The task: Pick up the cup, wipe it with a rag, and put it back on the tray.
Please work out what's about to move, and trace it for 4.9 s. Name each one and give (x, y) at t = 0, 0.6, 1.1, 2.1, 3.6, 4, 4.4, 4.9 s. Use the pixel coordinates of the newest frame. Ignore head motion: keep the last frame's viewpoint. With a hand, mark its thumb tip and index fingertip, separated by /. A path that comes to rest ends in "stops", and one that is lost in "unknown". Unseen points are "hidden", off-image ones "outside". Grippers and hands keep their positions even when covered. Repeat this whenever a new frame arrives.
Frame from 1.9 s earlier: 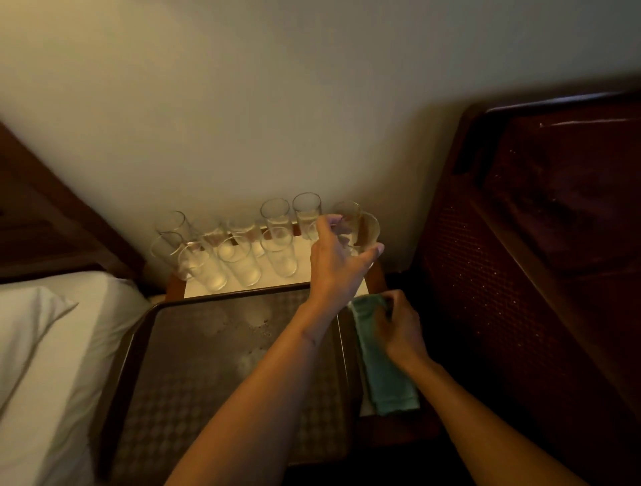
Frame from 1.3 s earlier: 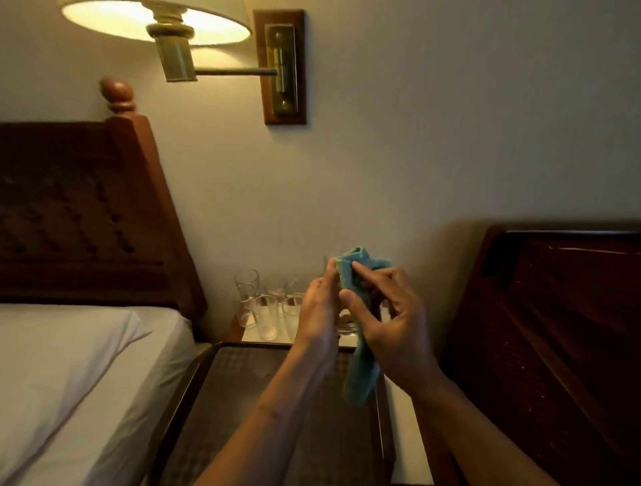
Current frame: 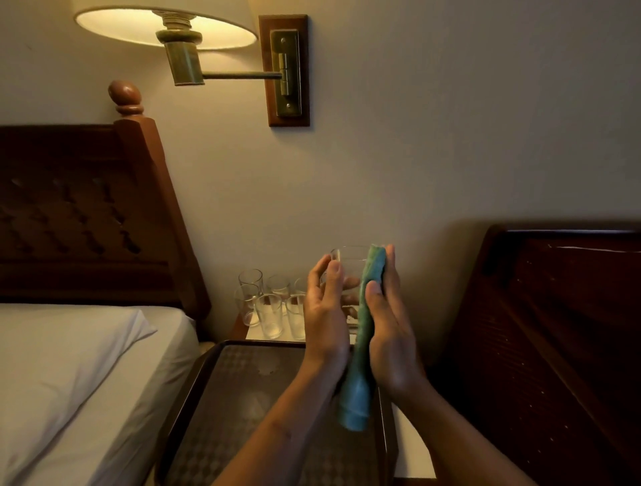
clear drinking glass: (351, 286) (348, 287) (367, 281) (369, 276) (369, 272) (371, 276) (382, 289) (381, 289)
teal rag: (364, 336) (367, 320) (383, 315) (382, 310) (383, 314) (391, 307) (405, 295) (403, 296)
left hand: (338, 266)/(348, 257) (342, 279)/(345, 260) (350, 269)/(361, 258) (352, 271)/(361, 255) (362, 269)/(362, 254) (370, 261)/(363, 249) (393, 285)/(394, 272) (380, 289)/(392, 282)
right hand: (370, 283)/(383, 245) (375, 274)/(376, 240) (398, 274)/(381, 249) (405, 266)/(375, 252) (403, 279)/(363, 256) (414, 262)/(377, 246) (434, 252)/(382, 254) (431, 249)/(388, 246)

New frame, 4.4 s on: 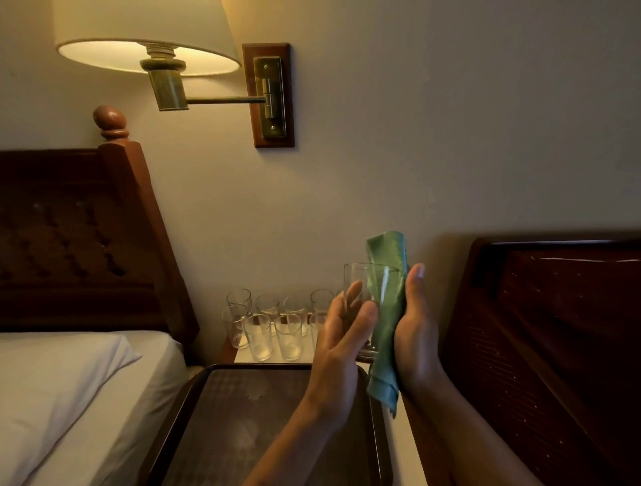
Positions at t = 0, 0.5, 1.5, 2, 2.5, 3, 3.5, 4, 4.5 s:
clear drinking glass: (366, 309) (365, 309) (321, 309) (333, 312) (339, 315) (343, 325) (346, 322) (354, 323) (349, 318)
teal rag: (387, 316) (385, 317) (396, 338) (381, 329) (364, 323) (339, 329) (372, 327) (361, 332) (350, 326)
left hand: (376, 306)/(378, 291) (364, 310)/(376, 302) (328, 320)/(324, 286) (335, 305)/(340, 290) (332, 271)/(348, 288) (326, 286)/(327, 315) (328, 295)/(343, 288) (329, 269)/(342, 300) (324, 280)/(338, 305)
right hand: (416, 270)/(367, 273) (413, 267)/(372, 265) (376, 308)/(356, 298) (359, 309)/(366, 297) (357, 305)/(358, 311) (351, 342)/(339, 320) (364, 307)/(344, 319) (360, 322)/(345, 323) (369, 325)/(354, 311)

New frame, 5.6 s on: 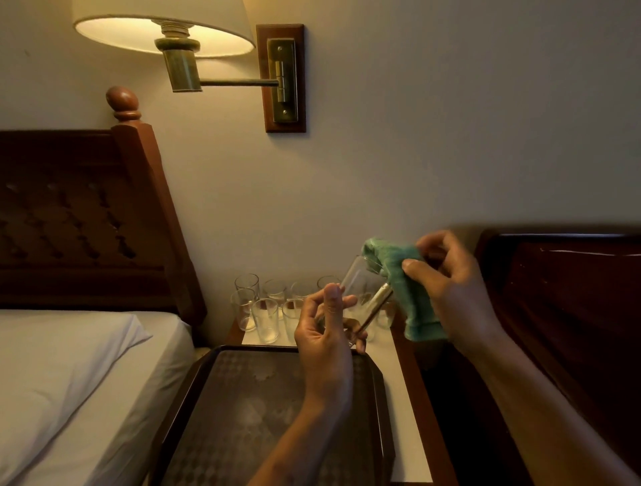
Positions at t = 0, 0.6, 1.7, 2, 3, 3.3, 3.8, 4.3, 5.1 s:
clear drinking glass: (363, 297) (381, 294) (383, 301) (378, 297) (373, 308) (357, 277) (369, 282) (372, 296) (379, 277)
teal rag: (407, 287) (402, 279) (403, 280) (403, 278) (384, 279) (387, 294) (381, 318) (395, 306) (400, 315)
left hand: (329, 290)/(340, 289) (349, 282)/(373, 289) (369, 310)/(388, 314) (354, 300)/(405, 323) (372, 285)/(385, 297) (356, 265)/(364, 256) (346, 253)/(362, 237) (367, 263)/(365, 240) (401, 288)/(350, 239)
right hand: (405, 259)/(409, 246) (447, 230)/(402, 263) (421, 217)/(413, 267) (423, 219)/(411, 266) (379, 232)/(384, 257) (388, 292)/(383, 271) (385, 308)/(361, 281) (400, 304)/(407, 260) (448, 274)/(396, 269)

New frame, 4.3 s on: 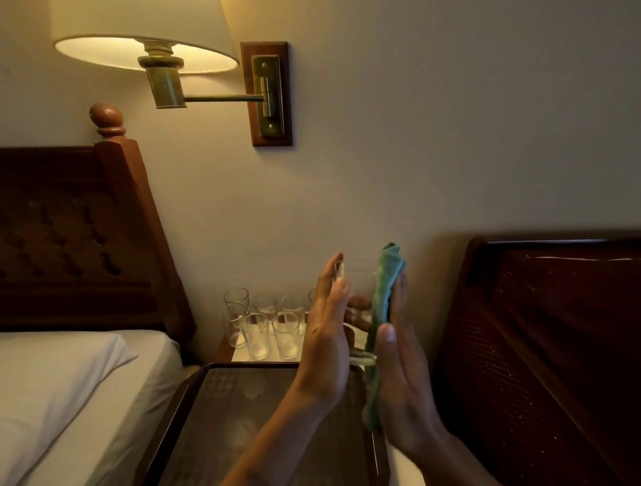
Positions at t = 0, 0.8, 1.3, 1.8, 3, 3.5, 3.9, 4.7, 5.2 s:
clear drinking glass: (359, 311) (364, 291) (347, 295) (332, 297) (386, 330) (382, 355) (379, 358) stops
clear drinking glass: (317, 336) (317, 336) (317, 336) (317, 336) (317, 336) (317, 336) (317, 336) (378, 313) (378, 310)
teal rag: (382, 321) (388, 329) (385, 331) (366, 287) (417, 396) (403, 410) (400, 415) stops
left hand: (351, 277)/(350, 254) (386, 303)/(335, 253) (371, 295)/(324, 269) (339, 281)/(334, 284) (406, 342)/(386, 303) (395, 366)/(375, 326) (392, 369)/(372, 331) (378, 325)/(349, 313) (373, 322)/(350, 305)
right hand: (386, 319)/(393, 272) (433, 286)/(382, 282) (415, 300)/(380, 296) (355, 343)/(366, 291) (419, 389)/(421, 353) (391, 421)/(392, 393) (389, 416)/(396, 384) (384, 412)/(395, 383) (388, 424)/(398, 384)

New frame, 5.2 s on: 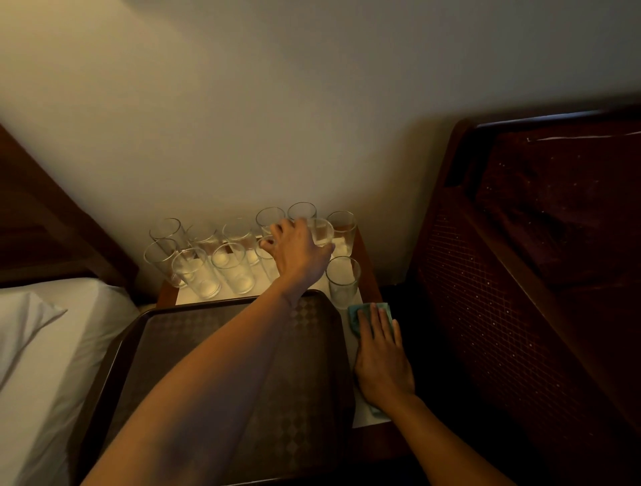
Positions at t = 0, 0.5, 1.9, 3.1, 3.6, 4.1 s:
clear drinking glass: (319, 241) (293, 248) (270, 296) (276, 284) (285, 291) (298, 290)
teal rag: (368, 337) (393, 317) (306, 295) (308, 297) (323, 290) (334, 273)
left hand: (334, 242)/(306, 224) (292, 226)/(236, 183) (252, 274)/(289, 250) (281, 259)/(284, 231) (279, 262)/(294, 235) (311, 270)/(312, 231)
right hand: (356, 346)/(366, 305) (412, 283)/(424, 254) (311, 239)/(323, 166) (318, 258)/(318, 195) (342, 245)/(315, 202) (367, 218)/(307, 213)

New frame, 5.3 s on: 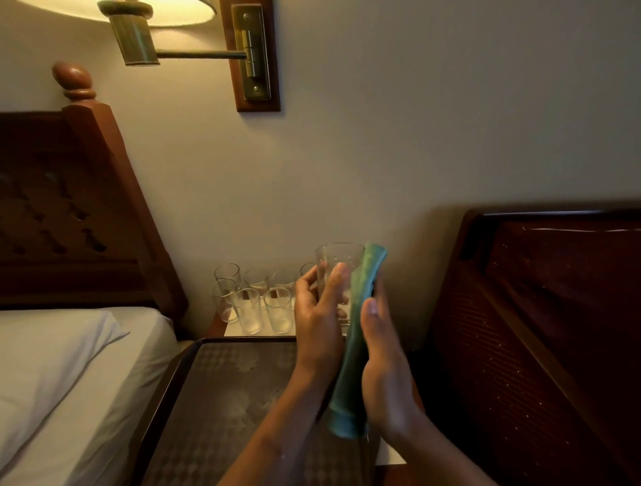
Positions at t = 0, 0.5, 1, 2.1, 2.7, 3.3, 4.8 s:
clear drinking glass: (340, 287) (329, 304) (324, 306) (340, 311) (342, 313) (324, 318) (343, 293)
teal rag: (356, 339) (392, 333) (378, 314) (348, 311) (334, 320) (323, 322) (375, 301)
left hand: (347, 271)/(337, 265) (344, 303)/(331, 262) (335, 313)/(344, 276) (366, 313)/(368, 277) (354, 291)/(355, 297) (335, 293)/(346, 316) (338, 286)/(340, 273)
right hand: (365, 300)/(363, 263) (372, 282)/(354, 280) (363, 292)/(385, 280) (366, 302)/(345, 295) (354, 317)/(344, 301) (357, 331)/(344, 308) (388, 256)/(381, 251)

